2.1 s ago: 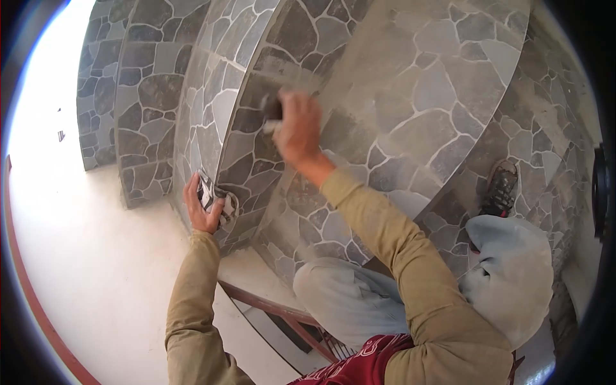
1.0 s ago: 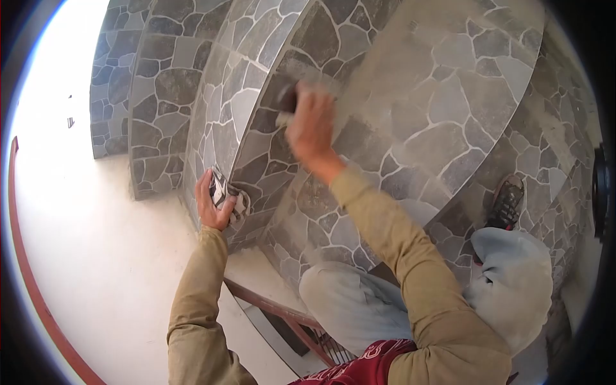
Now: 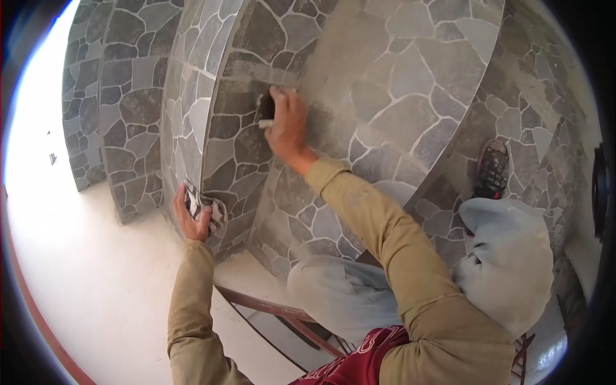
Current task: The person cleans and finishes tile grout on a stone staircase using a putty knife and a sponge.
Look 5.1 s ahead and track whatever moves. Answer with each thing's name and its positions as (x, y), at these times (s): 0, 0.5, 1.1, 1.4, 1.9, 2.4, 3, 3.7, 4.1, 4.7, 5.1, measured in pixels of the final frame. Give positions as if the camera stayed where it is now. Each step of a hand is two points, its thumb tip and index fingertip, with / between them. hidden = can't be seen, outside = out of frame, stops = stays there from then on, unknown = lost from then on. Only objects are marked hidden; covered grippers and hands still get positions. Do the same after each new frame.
wide metal putty knife: (267, 106) (278, 80) (228, 102) (235, 160) (58, 134) hidden hidden hidden hidden (237, 112) (247, 97)
black-and-white striped rag: (205, 208) (204, 206) (203, 205) (201, 133) (205, 239) (202, 244) (217, 201) (225, 192) (215, 241) (230, 240) (215, 251)
left hand: (208, 207)/(183, 185) (208, 207)/(182, 185) (198, 200)/(181, 185) (211, 140)/(180, 133) (198, 236)/(186, 229) (195, 239)/(190, 254) (227, 194)/(217, 211) (219, 196)/(235, 202) (204, 240)/(211, 253) (225, 230)/(227, 240) (206, 254)/(212, 263)
right hand: (266, 123)/(271, 91) (272, 94)/(274, 71) (221, 86)/(225, 80) (221, 153)/(221, 142) (85, 135)/(31, 128) unknown

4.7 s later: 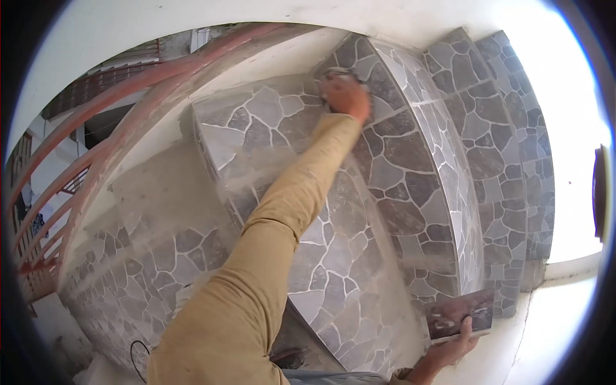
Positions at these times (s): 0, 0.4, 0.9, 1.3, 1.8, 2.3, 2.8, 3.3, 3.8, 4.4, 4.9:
wide metal putty knife: (459, 316) (457, 320) (449, 329) (458, 331) (453, 349) (442, 343) (460, 339) (458, 355) (442, 350) (455, 321) (444, 190)
black-and-white striped rag: (340, 81) (363, 73) (398, 119) (393, 149) (344, 88) (407, 214) (447, 250) (454, 232) (437, 158) (468, 203) (468, 203)
left hand: (357, 93)/(341, 77) (373, 66)/(354, 51) (400, 103)/(379, 83) (406, 151)/(386, 129) (354, 88)/(338, 84) (410, 213)/(394, 193) (448, 256)/(461, 240) (462, 235)/(463, 219) (462, 193)/(456, 177) (465, 327)/(466, 310) (456, 175)/(452, 171)
right hand: (473, 318)/(474, 312) (469, 323)/(471, 318) (455, 337)/(462, 326) (466, 337)/(471, 327) (463, 354)/(467, 344) (449, 350)/(457, 338) (466, 345)/(474, 337) (464, 358)/(464, 353) (455, 349)/(446, 351) (474, 333)/(459, 320) (467, 290)/(468, 286)

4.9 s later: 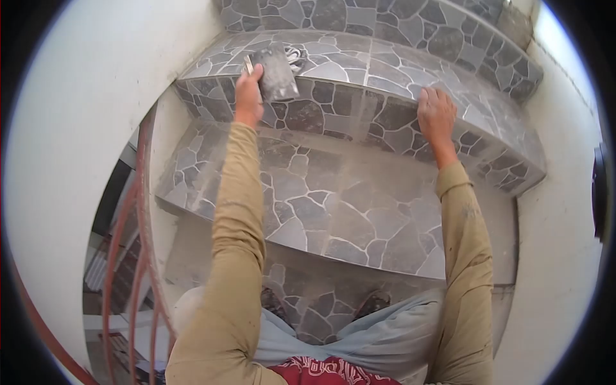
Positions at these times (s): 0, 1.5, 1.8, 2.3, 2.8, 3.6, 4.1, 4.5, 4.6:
wide metal putty knife: (273, 75) (328, 108) (339, 120) (341, 113) (371, 105) (372, 104) (370, 117) (359, 121) (369, 103)
left hand: (256, 63)/(262, 63) (333, 108)/(327, 111) (340, 113)/(339, 114) (339, 110)/(313, 98) (383, 118)/(357, 93) (386, 118)/(367, 105) (385, 121)/(366, 116) (371, 120)/(352, 114) (379, 116)/(360, 103)
right hand: (421, 93)/(423, 90) (423, 92)/(424, 89) (421, 90)/(423, 88) (378, 118)/(371, 102) (372, 122)/(377, 120) (370, 122)/(376, 124) (375, 130)/(382, 131) (365, 134)/(373, 135) (365, 127)/(373, 129)

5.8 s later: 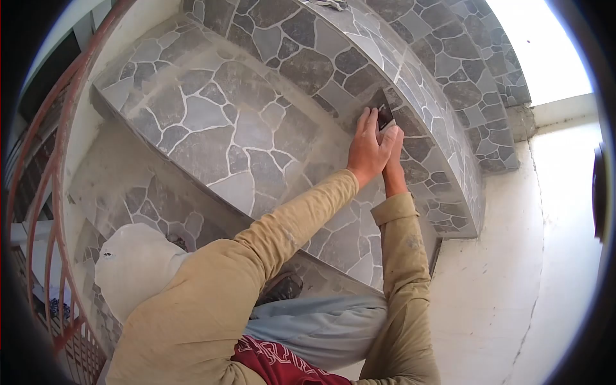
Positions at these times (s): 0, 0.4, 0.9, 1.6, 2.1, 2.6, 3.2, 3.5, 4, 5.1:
wide metal putty knife: (382, 110) (366, 112) (399, 112) (384, 112) (390, 113) (396, 107) (375, 103) (371, 106) (393, 102) (393, 96)
left hand: (398, 130)/(377, 108) (380, 130)/(362, 112) (414, 137)/(399, 107) (398, 130)/(384, 103) (402, 137)/(390, 111) (408, 126)/(388, 102) (388, 110)/(373, 97) (381, 113)/(370, 102) (398, 109)/(383, 94) (406, 115)/(396, 89)
right hand: (371, 119)/(377, 125) (360, 126)/(367, 129) (378, 123)/(381, 125) (369, 120)/(373, 124) (369, 127)/(373, 132) (377, 125)/(381, 130) (372, 117)/(376, 118) (370, 116)/(372, 116) (379, 113)/(382, 114) (382, 116)/(384, 116)

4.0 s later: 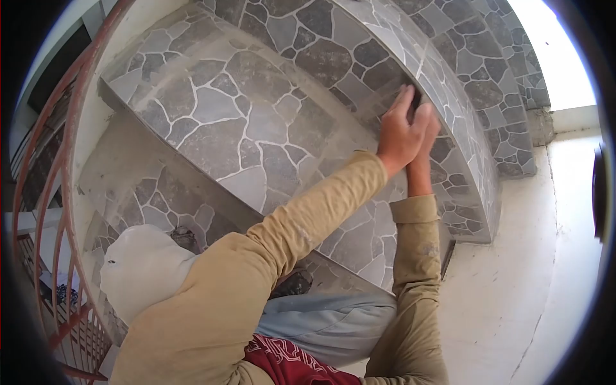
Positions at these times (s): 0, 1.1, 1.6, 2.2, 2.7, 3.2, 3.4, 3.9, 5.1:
wide metal putty knife: (415, 99) (414, 92) (399, 110) (388, 117) (390, 114) (406, 101) (392, 105) (390, 106) (385, 103)
left hand: (420, 107)/(404, 90) (428, 114)/(418, 85) (417, 133)/(402, 93) (403, 142)/(389, 106) (399, 139)/(383, 102) (402, 93)/(415, 87) (371, 98)/(387, 85) (402, 100)/(394, 103) (389, 99)/(393, 96)
right hand: (400, 110)/(402, 111) (402, 113)/(404, 113) (399, 134)/(400, 134) (362, 129)/(362, 127) (372, 114)/(375, 108) (402, 118)/(401, 113) (406, 120)/(404, 114) (388, 121)/(391, 112) (389, 112)/(388, 102)

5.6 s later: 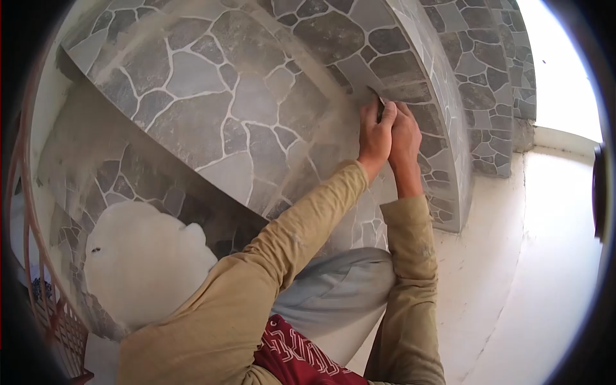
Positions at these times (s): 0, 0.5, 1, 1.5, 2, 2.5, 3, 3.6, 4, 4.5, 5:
wide metal putty knife: (377, 102) (428, 88) (367, 105) (378, 93) (354, 107) (366, 106) (349, 104) (347, 99) (368, 91) (380, 101) (365, 108)
left hand: (389, 101)/(396, 104) (441, 99)/(429, 86) (381, 107)/(379, 99) (388, 96)/(382, 92) (370, 107)/(377, 111) (372, 105)/(359, 99) (361, 110)/(365, 114) (364, 98)/(367, 106) (371, 103)/(370, 110) (397, 110)/(383, 96) (372, 114)/(362, 101)
right hand: (391, 112)/(390, 105) (422, 109)/(422, 101) (373, 115)/(374, 109) (380, 104)/(378, 101) (366, 116)/(368, 110) (366, 117)/(368, 116) (356, 118)/(358, 115) (357, 110)/(359, 107) (362, 113)/(364, 109) (384, 118)/(387, 116) (364, 124)/(365, 116)

